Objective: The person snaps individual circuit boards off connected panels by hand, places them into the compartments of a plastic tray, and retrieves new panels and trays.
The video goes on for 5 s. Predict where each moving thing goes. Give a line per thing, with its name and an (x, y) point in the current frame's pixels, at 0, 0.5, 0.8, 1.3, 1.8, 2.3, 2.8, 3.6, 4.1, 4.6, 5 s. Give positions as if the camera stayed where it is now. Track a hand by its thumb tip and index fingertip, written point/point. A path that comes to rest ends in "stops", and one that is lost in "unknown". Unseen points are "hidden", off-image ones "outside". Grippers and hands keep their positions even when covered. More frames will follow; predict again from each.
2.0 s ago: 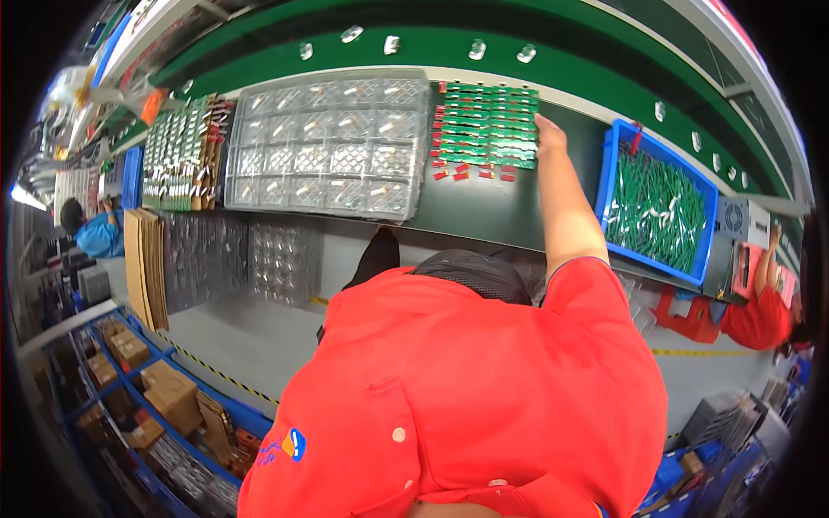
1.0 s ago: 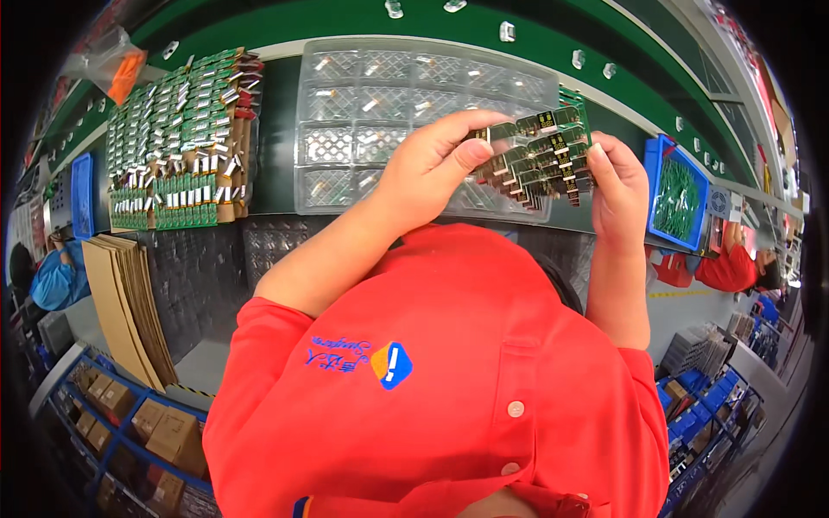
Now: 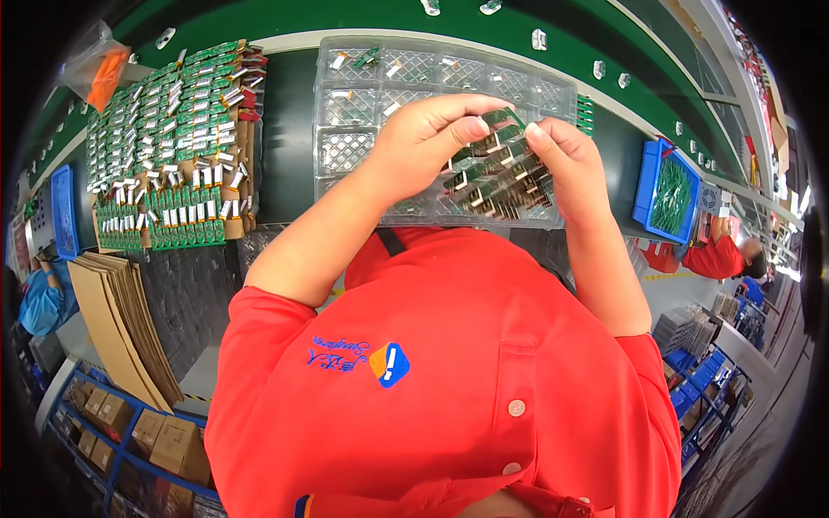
green circuit board panel: (500, 166) (494, 179) (505, 165) (491, 196) (483, 198) (476, 211) (469, 175) (517, 168) (526, 183) (508, 200) (492, 197)
small green circuit board: hidden hidden hidden (454, 178) (362, 148) stops
small green circuit board: hidden hidden hidden hidden hidden (408, 202) (361, 197) stops
left hand: (485, 125)/(505, 112) (391, 102)/(391, 81) (426, 134)/(434, 119) (426, 174)/(454, 161) (432, 202)/(442, 179) (402, 213)/(412, 195) (436, 198)/(438, 174) (414, 191)/(422, 177) (422, 218)/(426, 191) (485, 176)/(495, 172) (467, 168)/(487, 168)
right hand: (529, 134)/(525, 151) (525, 141)/(514, 151) (549, 129)/(532, 134) (529, 146)/(512, 151) (522, 154)/(505, 157) (501, 164)/(487, 170) (495, 131)/(479, 134) (561, 125)/(543, 121) (579, 132)/(556, 122) (561, 145)/(536, 136) (531, 166)/(513, 159)

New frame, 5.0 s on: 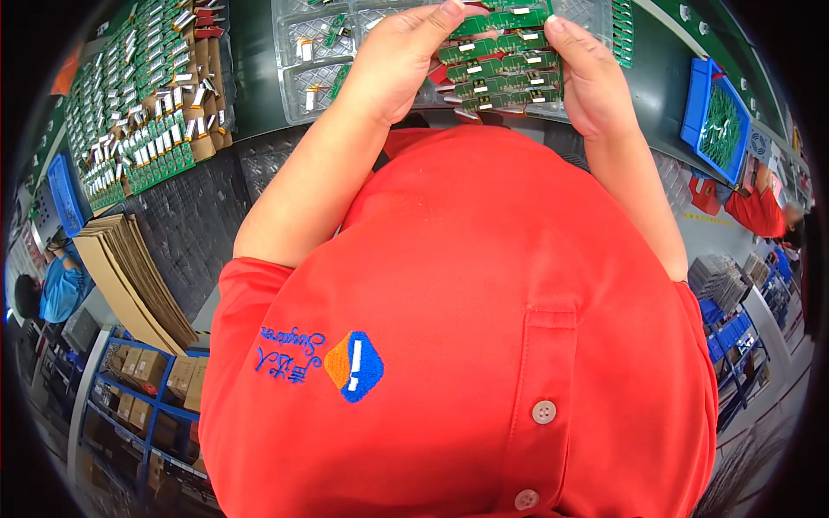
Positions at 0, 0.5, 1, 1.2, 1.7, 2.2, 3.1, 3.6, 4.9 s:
green circuit board panel: (503, 58) (536, 49) (546, 33) (547, 39) (575, 39) (586, 37) (607, 49) (597, 49) (627, 79)
small green circuit board: (492, 22) (451, 40) (411, 25) stops
left hand: (453, 10)/(488, 17) (436, 18)/(464, 28) (510, 52)/(522, 56) (520, 44)/(533, 54) outside (557, 61)/(562, 66) (572, 72)/(569, 78) (575, 79)/(569, 83) outside
right hand: (554, 24)/(528, 19) (585, 45)/(555, 32) (584, 41)/(556, 32) (588, 36)/(557, 28) (615, 40)/(583, 25) (618, 46)/(592, 33) (640, 59)/(612, 42) (629, 55)/(604, 40) (660, 78)/(640, 60)

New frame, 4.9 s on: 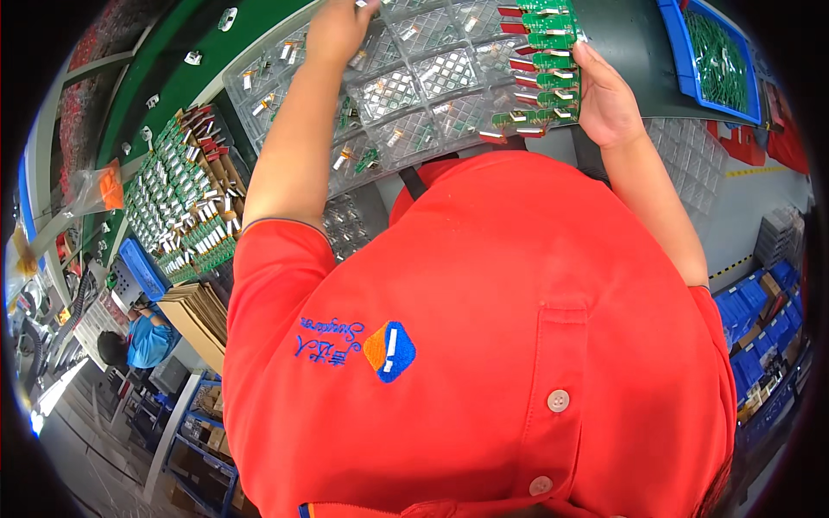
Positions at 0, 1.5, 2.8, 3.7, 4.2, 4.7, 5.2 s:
green circuit board panel: (547, 67) (474, 78) (492, 108) (514, 139) (544, 149) (561, 153) (545, 151)
left hand: (363, 2)/outside (409, 29)/(431, 21) (435, 92)/(440, 75) (458, 129)/(461, 109) (491, 123)/(478, 94) (542, 123)/(549, 117) (480, 74)/(485, 58)
right hand: (580, 45)/(552, 36) (497, 58)/(483, 64) (506, 81)/(497, 87) (525, 113)/(518, 116) (552, 113)/(544, 116) (574, 133)/(569, 133) (571, 134)/(558, 134)

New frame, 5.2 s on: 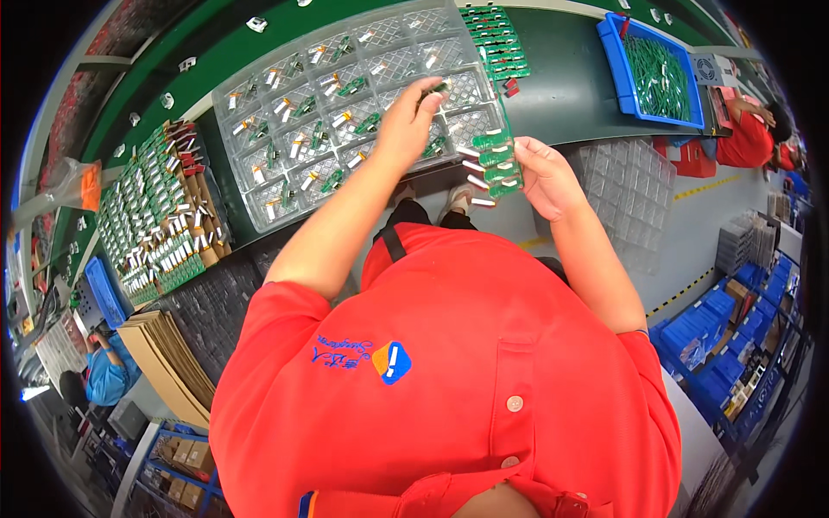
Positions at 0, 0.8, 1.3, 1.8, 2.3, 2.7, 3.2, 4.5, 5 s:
green circuit board panel: (496, 162) (488, 141) (481, 112) (487, 119) (503, 121) (539, 133) (529, 134) hidden hidden
small green circuit board: (434, 91) (423, 103) (423, 103) (423, 103) (423, 103) (423, 103) (423, 103) hidden hidden
left hand: (439, 98)/(444, 86) (426, 65)/(424, 54) (468, 79)/(484, 92) (413, 34)/(412, 20) (488, 90)/(510, 111) (461, 24)/(458, 11) (518, 136)/(524, 153) (452, 76)/(449, 51) (378, 158)/(363, 145)
right hand: (519, 144)/(507, 147) (508, 112)/(503, 113) (500, 86)/(496, 88) (508, 90)/(504, 94) (525, 88)/(518, 93) (553, 117)/(546, 119) (534, 116)/(530, 119) (659, 102)/(657, 100) (552, 39)/(546, 38)

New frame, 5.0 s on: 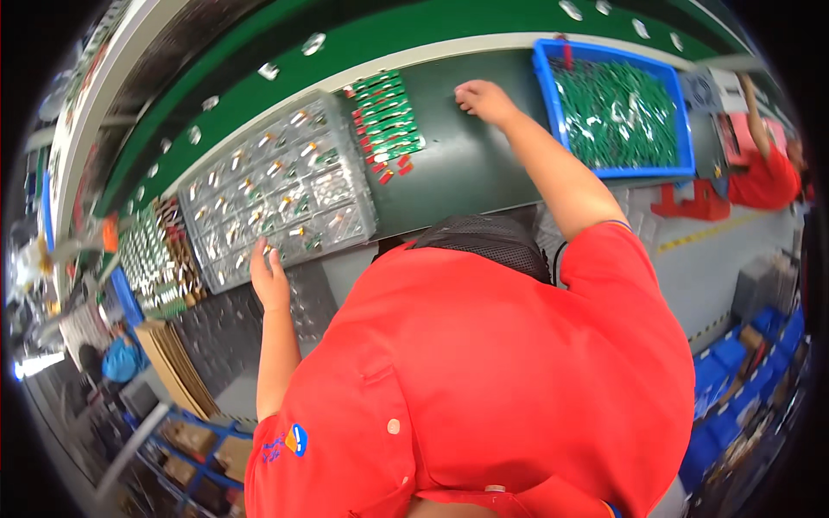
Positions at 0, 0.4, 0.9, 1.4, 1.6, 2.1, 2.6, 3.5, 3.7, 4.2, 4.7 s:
green circuit board panel with red tabs: (386, 120) (379, 120) (398, 122) (424, 172) (440, 152) (469, 127) (466, 136) stops
small circuit board panel piece: hidden hidden hidden hidden (70, 90) (70, 90) (83, 69) (326, 259) (334, 265) (333, 202) (334, 198)
small green circuit board: hidden hidden hidden hidden hidden hidden hidden hidden hidden (385, 233) (347, 218)
left hand: (274, 252)/(265, 240) (295, 310)/(287, 302) (305, 219)/(305, 205) (389, 187)/(382, 154) (354, 173)/(339, 135) (71, 110)/(67, 103) unknown
right hand: (461, 92)/(460, 90) (395, 86)/(394, 87) (430, 103)/(428, 104) (459, 144)/(466, 151) (473, 119)/(469, 120) (506, 103)/(501, 103) (544, 156)/(538, 153) (330, 255)/(336, 258) (343, 259)/(346, 267) (386, 239)/(387, 234) (357, 247)/(344, 231)

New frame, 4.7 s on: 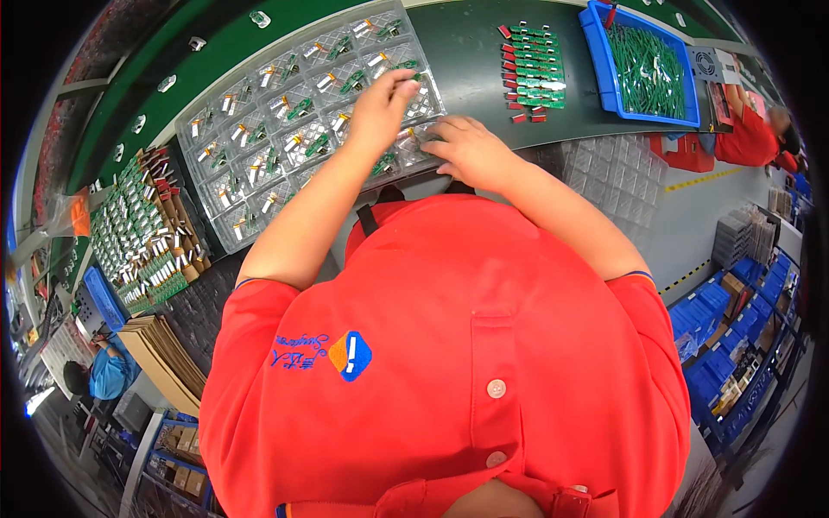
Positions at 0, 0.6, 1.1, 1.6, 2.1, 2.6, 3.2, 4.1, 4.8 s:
clear plastic compartment tray: hidden (619, 204) (619, 204) (619, 204) (625, 199) (646, 208) (511, 99) (314, 98) (302, 126)
left hand: (414, 88)/(411, 78) (379, 130)/(379, 107) (419, 140)/(413, 97) (414, 141)/(406, 106) (358, 297)/(347, 287) (415, 235)/(405, 219) (439, 139)/(354, 77) (222, 162)/(207, 153) (214, 190)/(203, 179)
right hand: (445, 167)/(431, 149) (597, 244)/(599, 248) (560, 261)/(565, 257) (574, 267)/(571, 271) (590, 209)/(609, 203) (609, 237)/(631, 231) (466, 206)/(507, 158) (494, 106)/(496, 76) (471, 119)/(470, 106)

